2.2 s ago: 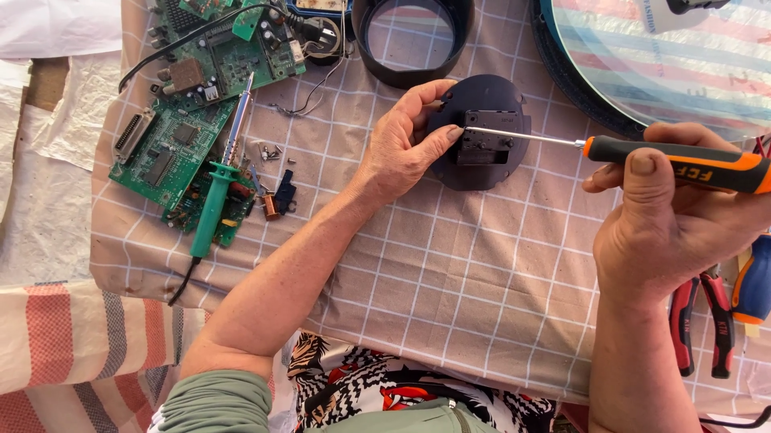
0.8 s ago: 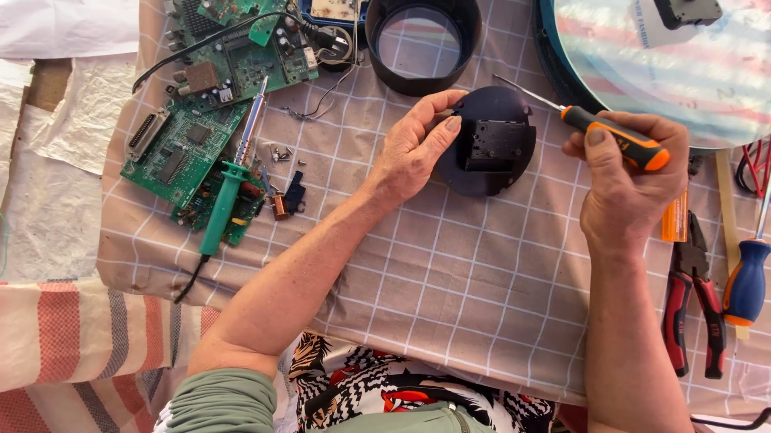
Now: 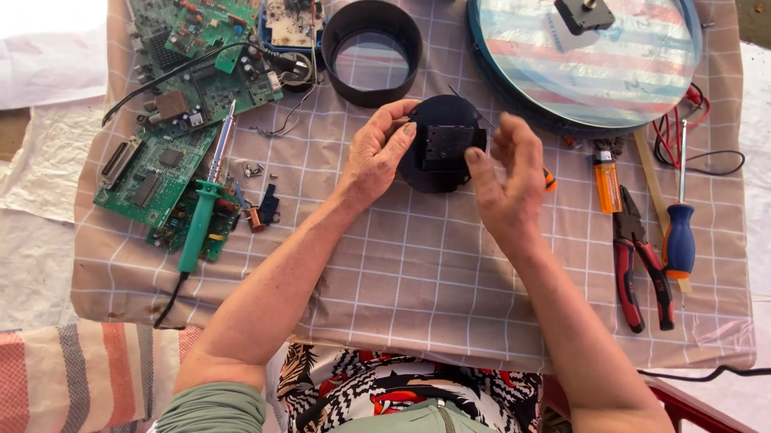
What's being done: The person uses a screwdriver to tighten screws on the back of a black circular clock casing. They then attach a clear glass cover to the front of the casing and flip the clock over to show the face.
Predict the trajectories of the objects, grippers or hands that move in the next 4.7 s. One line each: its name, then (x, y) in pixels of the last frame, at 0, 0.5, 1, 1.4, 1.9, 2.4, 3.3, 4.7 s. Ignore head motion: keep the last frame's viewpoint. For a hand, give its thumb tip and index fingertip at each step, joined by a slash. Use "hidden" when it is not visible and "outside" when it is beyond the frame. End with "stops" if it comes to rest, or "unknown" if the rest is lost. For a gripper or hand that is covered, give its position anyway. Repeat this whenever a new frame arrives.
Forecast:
black round clock back plate with movement: (441, 143) (443, 144) (437, 142) (445, 140) (449, 138) (463, 130) (483, 118) (464, 122)
black ring clock casing with clear front: (371, 53) (371, 53) (371, 53) (371, 53) (371, 53) (368, 51) (399, 140) (404, 153)
left hand: (411, 122)/(418, 102) (410, 124)/(417, 104) (413, 124)/(417, 100) (418, 127)/(419, 97) (384, 98)/(374, 67) (361, 103)/(361, 86) (378, 187)/(379, 180) (355, 98)/(376, 104)
right hand: (470, 150)/(505, 118) (433, 161)/(481, 99) (414, 167)/(463, 108) (427, 155)/(472, 107) (431, 152)/(474, 107) (456, 141)/(489, 105) (483, 129)/(514, 102) (457, 141)/(496, 101)

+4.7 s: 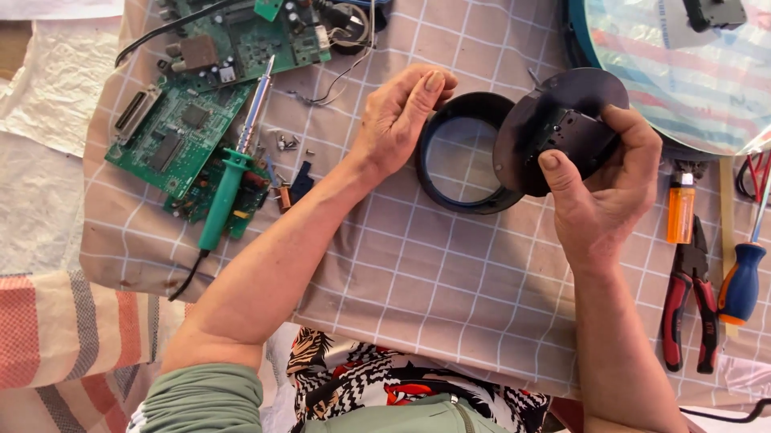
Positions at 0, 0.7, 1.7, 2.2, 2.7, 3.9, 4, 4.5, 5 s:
black round clock back plate with movement: (563, 132) (491, 147) (539, 124) (549, 119) (503, 151) (501, 145) (506, 139) (570, 122) (504, 151)
black ring clock casing with clear front: (475, 153) (481, 156) (494, 155) (499, 152) stops
left hand: (437, 81)/(455, 90) (449, 84)/(464, 96) (451, 84)/(471, 90) (459, 88)/(469, 86) stops
right hand: (549, 154)/(610, 114) (474, 165)/(511, 113) (547, 138)/(578, 98) (552, 141)/(589, 94) (482, 176)/(518, 117) (499, 164)/(522, 116) (509, 158)/(532, 112) (586, 146)/(602, 90) (531, 149)/(543, 116)

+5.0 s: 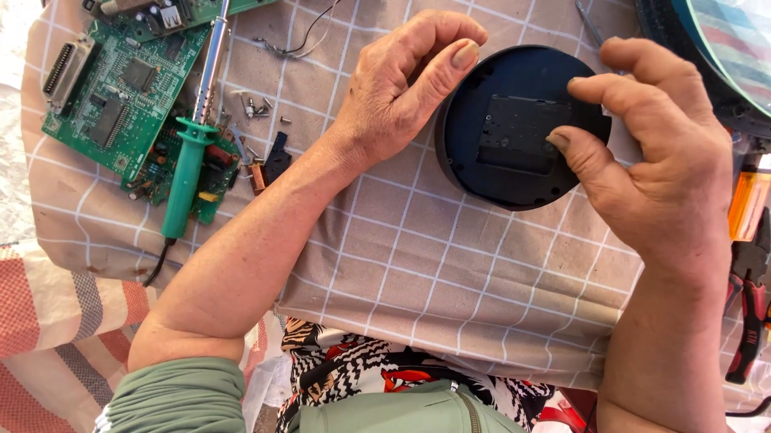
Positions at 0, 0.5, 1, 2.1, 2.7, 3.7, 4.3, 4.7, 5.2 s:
black round clock back plate with movement: (523, 130) (523, 129) (533, 126) (513, 130) (511, 123) (504, 138) (505, 142) (505, 143) (511, 144)
black ring clock casing with clear front: (516, 129) (518, 130) (514, 130) (510, 132) (503, 129) (503, 142) stops
left hand: (465, 51)/(481, 45) (465, 52)/(479, 48) (458, 45)/(479, 45) (465, 49)/(480, 48) (468, 63)/(482, 37) (468, 66)/(486, 40) (472, 72)/(488, 43) (473, 67)/(491, 37) (466, 60)/(489, 37)
right hand: (560, 128)/(582, 82) (520, 154)/(555, 84) (529, 146)/(571, 83) (509, 152)/(543, 91) (507, 147)/(550, 86) (497, 177)/(549, 99) (498, 171)/(541, 117) (494, 167)/(547, 122) (505, 174)/(556, 125)

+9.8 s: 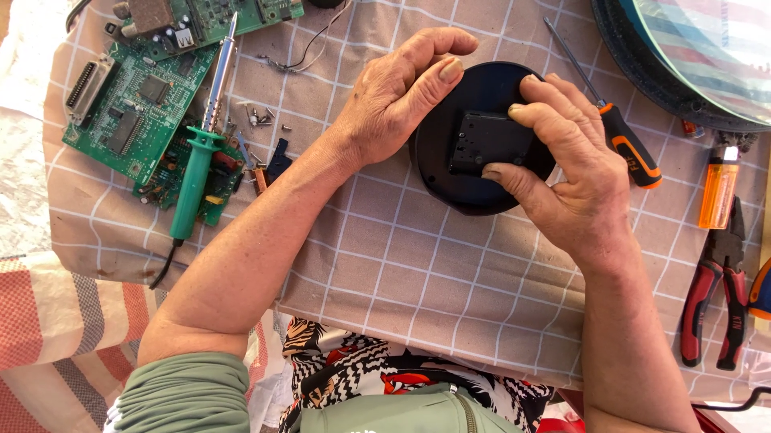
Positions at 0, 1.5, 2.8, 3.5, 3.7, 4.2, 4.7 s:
black round clock back plate with movement: (488, 138) (495, 138) (566, 103) (505, 127) (501, 130) stops
black ring clock casing with clear front: (484, 141) (489, 139) (488, 128) (493, 129) stops
right hand: (488, 165)/(517, 112) (502, 164)/(528, 110) (583, 137)/(623, 83) (512, 150)/(554, 104) (504, 149)/(547, 106) (491, 150)/(533, 107) (581, 101)/(574, 90)

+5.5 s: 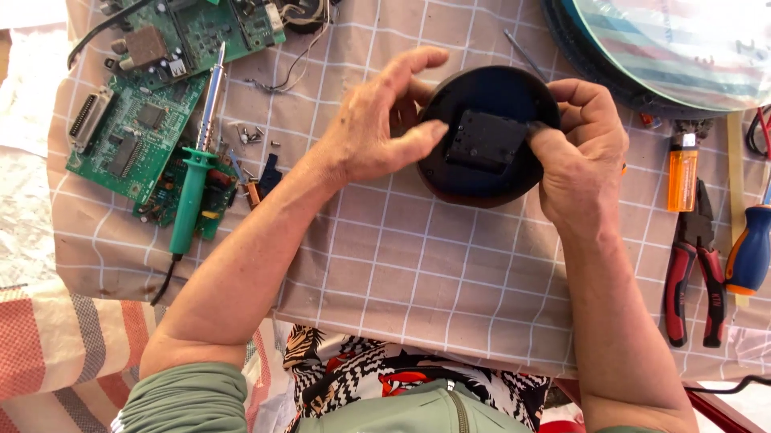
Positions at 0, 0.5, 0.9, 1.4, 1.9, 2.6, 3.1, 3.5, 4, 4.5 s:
black round clock back plate with movement: (487, 138) (482, 135) (480, 132) (489, 114) (486, 112) (482, 116) (479, 114) stops
black ring clock casing with clear front: (488, 136) (485, 131) (481, 128) (490, 108) (487, 110) (485, 113) (480, 113) stops
left hand: (434, 134)/(442, 63) (429, 135)/(445, 55) (422, 139)/(449, 54) (440, 154)/(437, 35) (439, 154)/(429, 17) (427, 155)/(423, 24) (425, 150)/(428, 26) (422, 144)/(433, 33) (422, 141)/(432, 37) (423, 142)/(436, 39)
right hand: (530, 129)/(548, 93) (517, 144)/(532, 81) (521, 147)/(530, 87) (522, 136)/(542, 81) (524, 134)/(540, 73) (518, 140)/(537, 75) (516, 139)/(534, 76) (515, 125)/(547, 65) (494, 141)/(537, 66) (468, 157)/(510, 77)

